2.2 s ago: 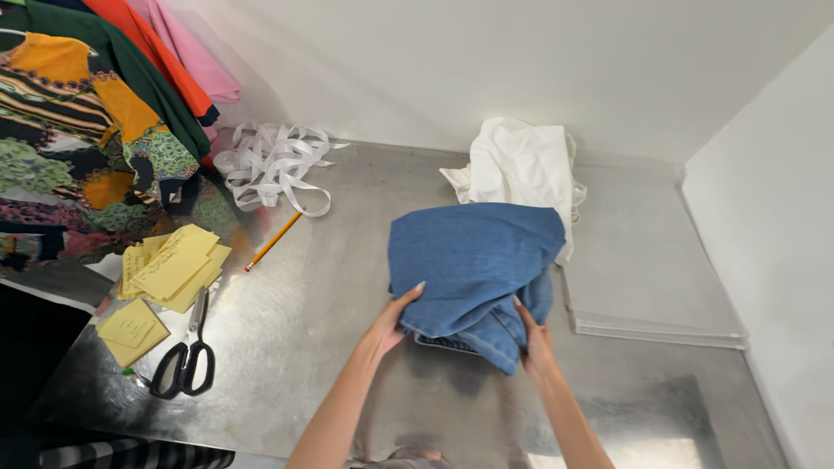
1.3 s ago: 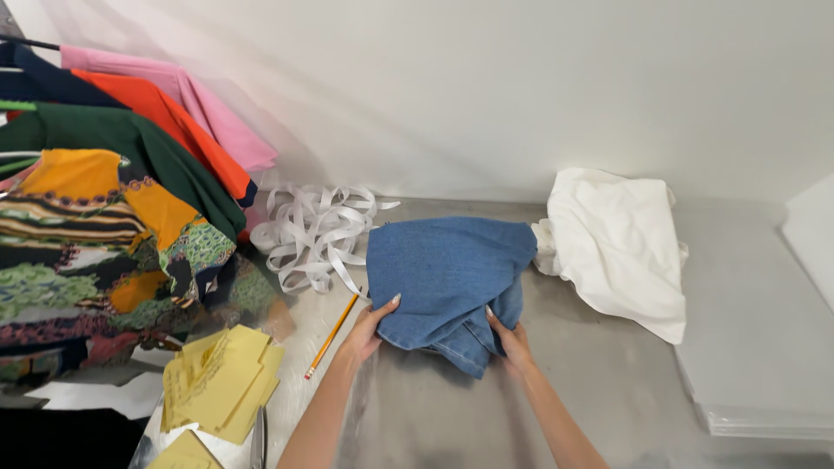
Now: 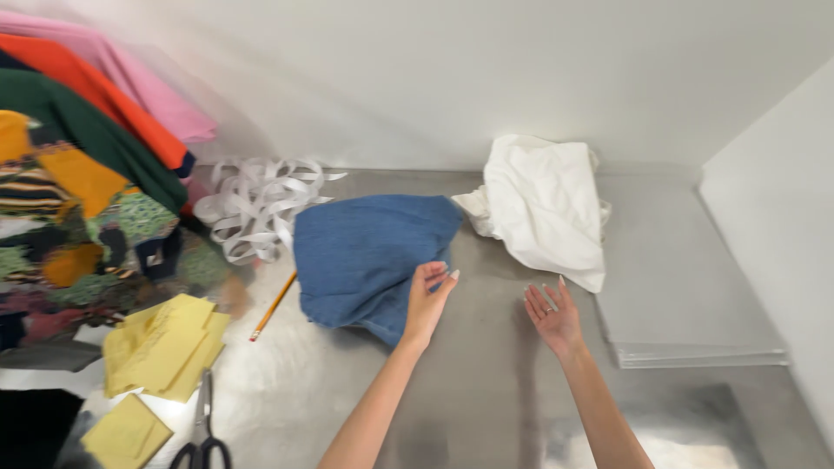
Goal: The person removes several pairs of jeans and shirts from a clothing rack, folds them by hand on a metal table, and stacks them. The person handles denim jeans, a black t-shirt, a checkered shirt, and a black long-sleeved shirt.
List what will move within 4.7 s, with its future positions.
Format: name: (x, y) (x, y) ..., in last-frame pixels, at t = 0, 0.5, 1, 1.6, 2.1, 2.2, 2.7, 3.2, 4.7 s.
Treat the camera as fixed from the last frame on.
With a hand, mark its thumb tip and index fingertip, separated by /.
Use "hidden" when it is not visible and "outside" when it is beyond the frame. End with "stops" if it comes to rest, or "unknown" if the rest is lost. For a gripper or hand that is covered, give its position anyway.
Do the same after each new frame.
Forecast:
left hand: (457, 275)/(441, 265) (491, 266)/(485, 269) (408, 297)/(411, 289) outside outside outside outside outside outside
right hand: (560, 278)/(547, 287) (573, 269)/(561, 277) (569, 269)/(559, 263) (461, 458)/(464, 461) outside outside outside outside outside

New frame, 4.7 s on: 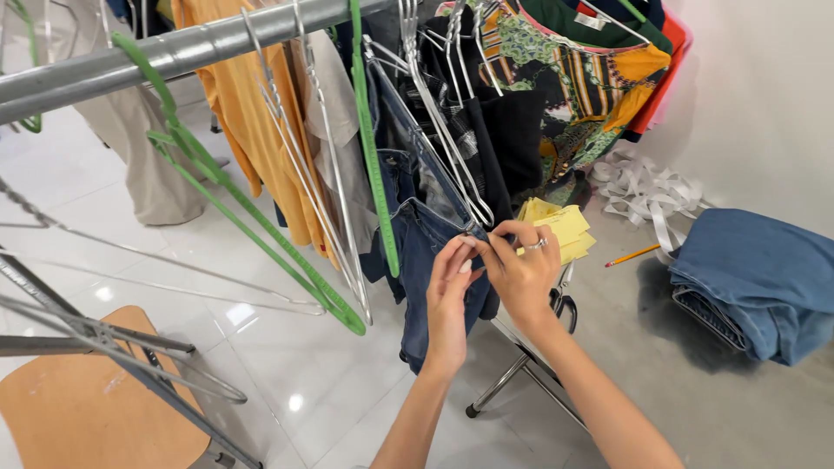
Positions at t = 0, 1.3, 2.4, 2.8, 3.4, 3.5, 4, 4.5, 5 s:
dark blue jeans: (430, 248) outside outside outside outside outside outside outside outside
left hand: (467, 267)/(465, 236) (540, 387)/(534, 377) outside outside/(601, 435) outside outside outside outside outside
right hand: (476, 232)/(491, 241) outside outside outside outside outside outside outside outside

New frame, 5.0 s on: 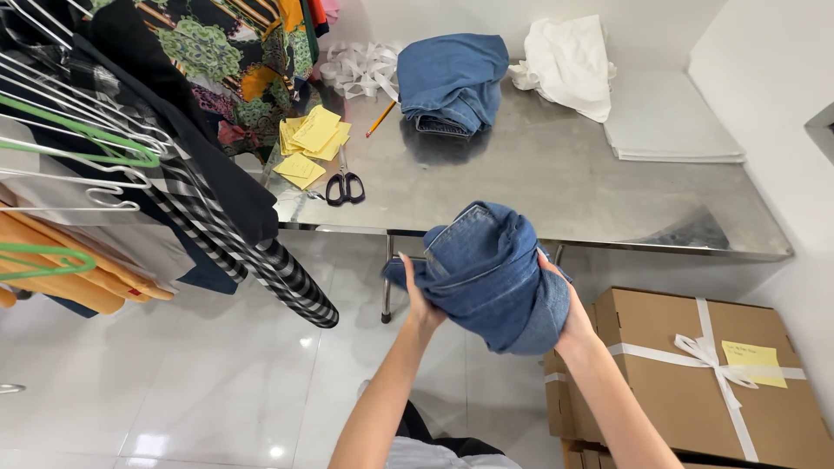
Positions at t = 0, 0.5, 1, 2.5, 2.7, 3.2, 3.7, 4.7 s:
dark blue jeans: (493, 278) (494, 288) (453, 272) (454, 131) (444, 125) (443, 161) (436, 169) (431, 151)
left hand: (402, 252)/(452, 251) (387, 252)/(434, 252) (356, 275)/(401, 275) (396, 144)/(435, 169) (383, 129)/(407, 136) (420, 129)/(413, 150) (408, 144)/(386, 154) (419, 138)/(414, 129)
right hand: (535, 244)/(534, 249) (533, 243)/(516, 255) (524, 241)/(494, 263) (489, 124)/(474, 138) (488, 118)/(477, 133) (475, 145)/(472, 169) (459, 153)/(477, 175) (441, 145)/(443, 126)

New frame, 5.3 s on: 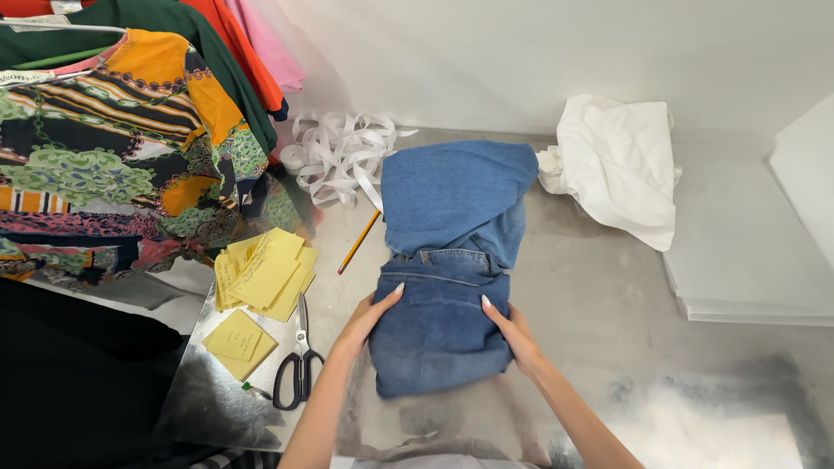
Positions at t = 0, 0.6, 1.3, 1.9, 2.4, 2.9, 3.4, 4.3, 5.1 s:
dark blue jeans: (440, 322) (456, 179) (453, 194) (448, 250) (450, 321) (451, 325) (451, 298) (449, 224) (442, 234)
left hand: (412, 283)/(396, 286) (416, 137)/(406, 160) (410, 168)/(406, 186) (399, 225)/(401, 237) (405, 297)/(404, 307) (411, 299)/(405, 307) (410, 272)/(405, 288) (415, 199)/(407, 220) (339, 266)/(343, 263)
right hand: (471, 290)/(487, 296) (494, 144)/(508, 158) (484, 168)/(496, 187) (491, 229)/(485, 242) (491, 305)/(483, 313) (496, 314)/(485, 322) (495, 286)/(483, 296) (479, 205)/(489, 225) (529, 218)/(523, 219)

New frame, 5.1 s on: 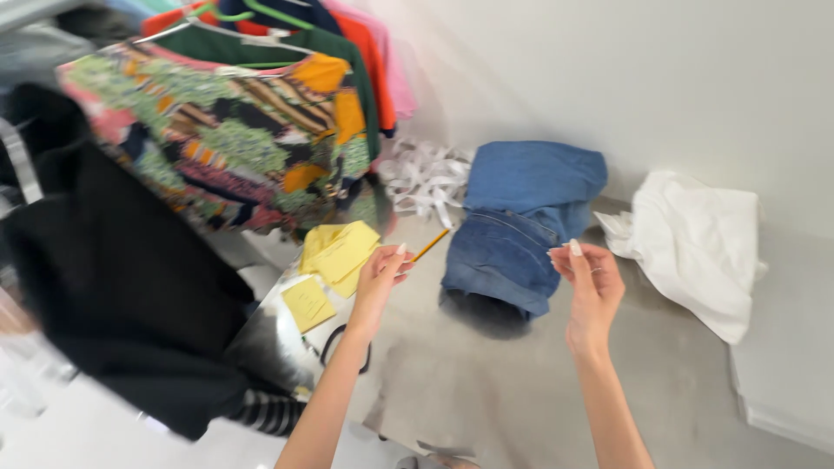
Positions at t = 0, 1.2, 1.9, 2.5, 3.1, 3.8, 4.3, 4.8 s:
black printed t-shirt: (117, 326) (117, 326) (184, 342) (265, 386) (265, 432) outside outside outside
left hand: (403, 251)/(406, 251) (149, 383)/(119, 383) (221, 401)/(225, 404) (239, 351)/(241, 374) (220, 355)/(240, 365) (401, 458)/outside outside outside
right hand: (575, 248)/(570, 249) (225, 427)/(224, 428) (160, 343)/(173, 320) (337, 399)/(333, 402) (252, 401)/(254, 404) outside/(418, 441) outside outside

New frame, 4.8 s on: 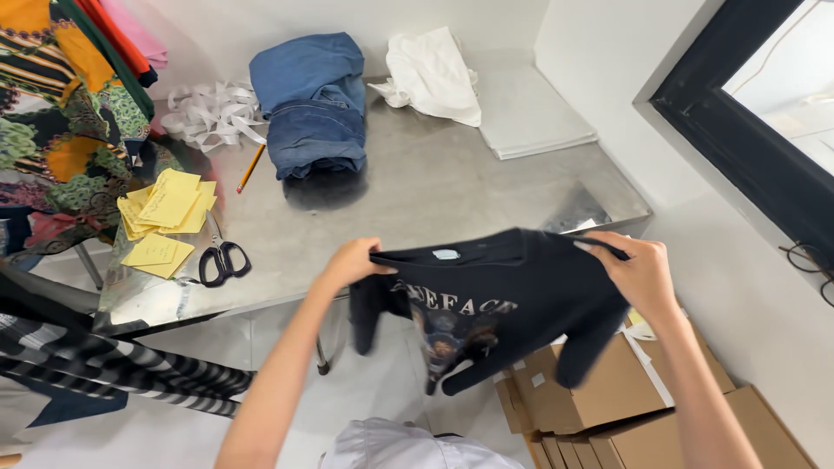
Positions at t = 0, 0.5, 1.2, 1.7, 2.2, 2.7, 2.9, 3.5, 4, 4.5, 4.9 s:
black printed t-shirt: (480, 302) (443, 311) (425, 306) (414, 300) (415, 286) (436, 288) (409, 294) (410, 263) (415, 250) (443, 272) (433, 230)
left hand: (389, 274)/(378, 260) (333, 261)/(327, 259) (313, 269)/(298, 258) (435, 219)/(433, 237) (411, 284)/(375, 243) (431, 294)/(421, 272) (424, 225)/(434, 232) (365, 204)/(373, 214) (369, 235)/(416, 266) (417, 247)/(411, 223) (386, 242)/(393, 245)
right hand: (586, 245)/(582, 237) (563, 256)/(558, 261) (541, 257)/(531, 255) (426, 228)/(417, 251) (426, 215)/(417, 222) (499, 195)/(487, 201) (465, 259)/(468, 258) (424, 249)/(430, 238) (450, 231)/(441, 237) (488, 235)/(469, 252) (481, 189)/(458, 201)

